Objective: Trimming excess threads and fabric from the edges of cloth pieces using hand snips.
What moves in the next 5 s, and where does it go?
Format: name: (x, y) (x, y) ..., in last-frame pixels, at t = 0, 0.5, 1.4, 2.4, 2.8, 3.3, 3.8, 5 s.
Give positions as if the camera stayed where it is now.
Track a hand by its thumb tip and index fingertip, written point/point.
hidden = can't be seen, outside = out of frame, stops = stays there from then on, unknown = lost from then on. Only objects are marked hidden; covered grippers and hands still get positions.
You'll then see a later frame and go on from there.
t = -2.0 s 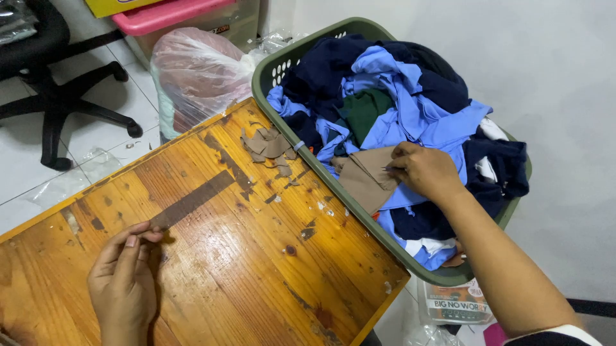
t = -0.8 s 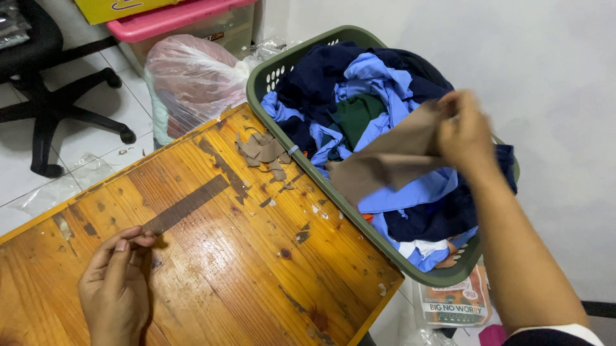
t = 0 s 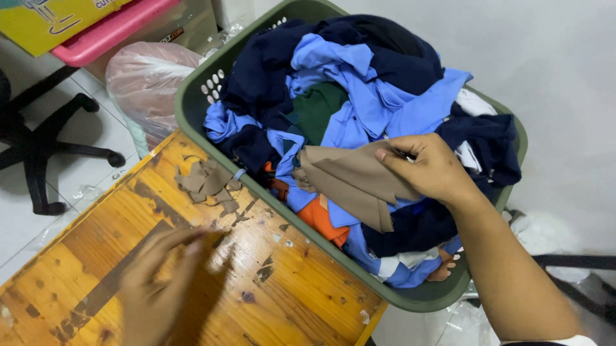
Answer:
black thread snips: (406, 156) (422, 154) (427, 157) (413, 166) (421, 173) (471, 184) (375, 165) (156, 269)
brown fabric panel: (351, 178) (384, 176) (379, 172) (379, 181) (379, 179) (303, 93) (284, 119) outside
long brown fabric remnant: hidden hidden hidden hidden hidden (403, 205) (382, 225) (382, 225)
left hand: (198, 246)/(204, 235) (380, 161)/(382, 155) (378, 172)/(374, 166) (380, 171)/(383, 168) (374, 168)/(375, 163) (263, 79)/(274, 86) (230, 114)/(256, 95) (131, 335)/(86, 315)
right hand: (381, 152)/(387, 170) (384, 166)/(397, 160) (391, 159)/(395, 154) (386, 167)/(387, 166) (395, 163)/(389, 169) (485, 193)/(450, 181) (345, 177)/(349, 112) (137, 278)/(137, 281)

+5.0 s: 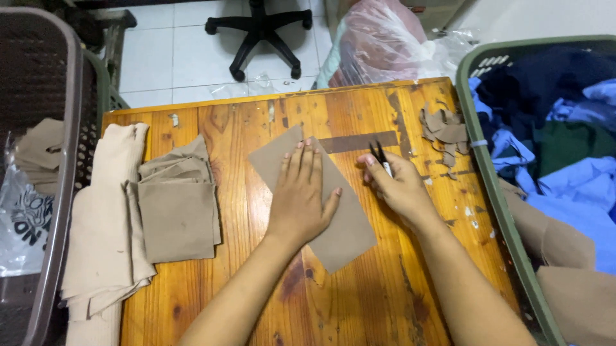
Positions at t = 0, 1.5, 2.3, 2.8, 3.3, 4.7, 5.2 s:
black thread snips: (382, 161) (383, 201) (377, 200) (350, 216) (346, 221) (346, 225) (346, 226)
brown fabric panel: (313, 197) (317, 187) (299, 174) (267, 166) (273, 168) stops
left hand: (340, 189)/(318, 154) (283, 213)/(288, 212) (323, 198)/(320, 179) (316, 193)/(306, 183) (319, 198)/(309, 178) (326, 196)/(315, 196) (325, 196)/(316, 198)
right hand: (368, 156)/(358, 159) (356, 201)/(368, 210) (390, 174)/(368, 194) (344, 198)/(338, 215) (343, 202)/(341, 222) (342, 201)/(336, 222) (340, 201)/(335, 222)

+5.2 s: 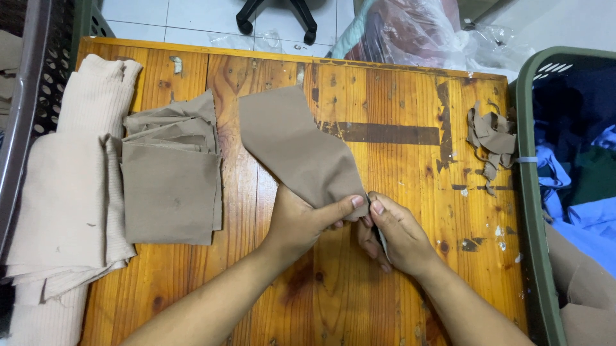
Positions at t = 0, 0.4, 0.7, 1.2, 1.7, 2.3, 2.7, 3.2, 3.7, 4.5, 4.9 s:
left hand: (363, 197)/(348, 195) (366, 195)/(348, 194) (364, 194)/(347, 194) (363, 191)/(347, 193) (362, 191)/(347, 193) (360, 187)/(346, 189) (361, 188)/(347, 188) (363, 201)/(346, 191) (364, 194)/(348, 181) (360, 204)/(348, 198) (360, 204)/(348, 194)

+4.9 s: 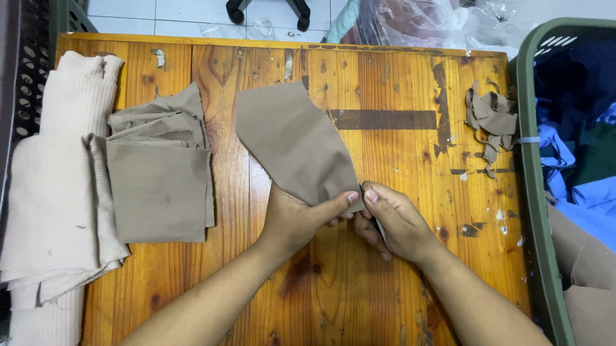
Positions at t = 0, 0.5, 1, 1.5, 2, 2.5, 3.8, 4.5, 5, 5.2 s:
brown fabric panel: (296, 145) (297, 145) (297, 145) (300, 146) (302, 147) stops

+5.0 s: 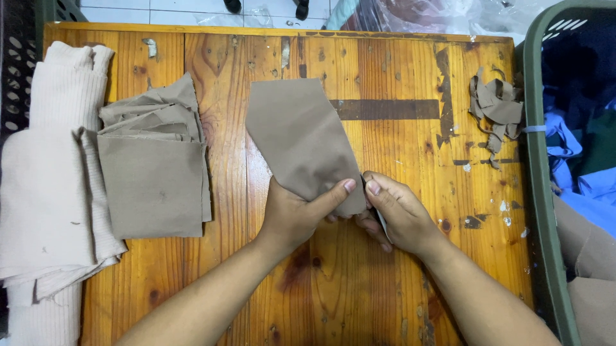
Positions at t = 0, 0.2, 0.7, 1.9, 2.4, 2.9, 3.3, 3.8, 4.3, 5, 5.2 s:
left hand: (351, 183)/(338, 183) (347, 183)/(337, 183) (350, 183)/(339, 184) (356, 191)/(346, 193) (346, 169)/(346, 175) (352, 178)/(345, 165) (351, 176)/(343, 163) (350, 176)/(345, 163) stops

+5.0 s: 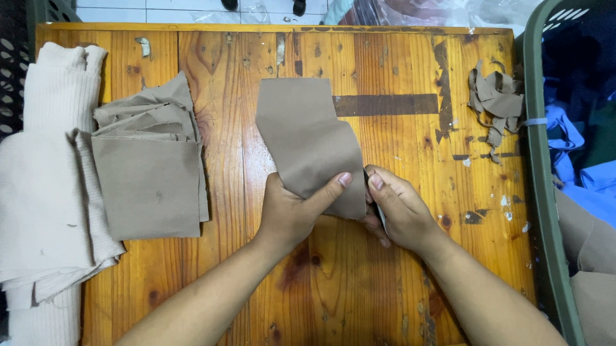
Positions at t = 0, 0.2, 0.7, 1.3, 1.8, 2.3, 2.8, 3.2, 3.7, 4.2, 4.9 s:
black thread snips: (378, 209) (377, 207) (376, 195) (384, 198) (381, 188) (375, 191) (373, 185) (377, 203) (375, 210) stops
brown fabric panel: (309, 144) (309, 145) (317, 146) (320, 174) (314, 158) (293, 170) (293, 167) (294, 169) (298, 174) stops
left hand: (350, 174)/(343, 163) (351, 175)/(343, 164) (348, 183)/(340, 168) (322, 207)/(323, 151) (322, 168)/(328, 148) (346, 184)/(328, 157) (354, 179)/(335, 155) (350, 181)/(330, 164) (358, 181)/(333, 166) (358, 183)/(337, 168) (359, 185)/(338, 173)
right hand: (377, 176)/(368, 202) (375, 177)/(366, 203) (378, 184)/(369, 197) (364, 204)/(354, 194) (366, 195)/(368, 198) (360, 202)/(365, 204) (365, 195)/(364, 202) (372, 187)/(364, 203) (371, 189)/(358, 210) (370, 187)/(358, 212) (373, 191)/(366, 215)

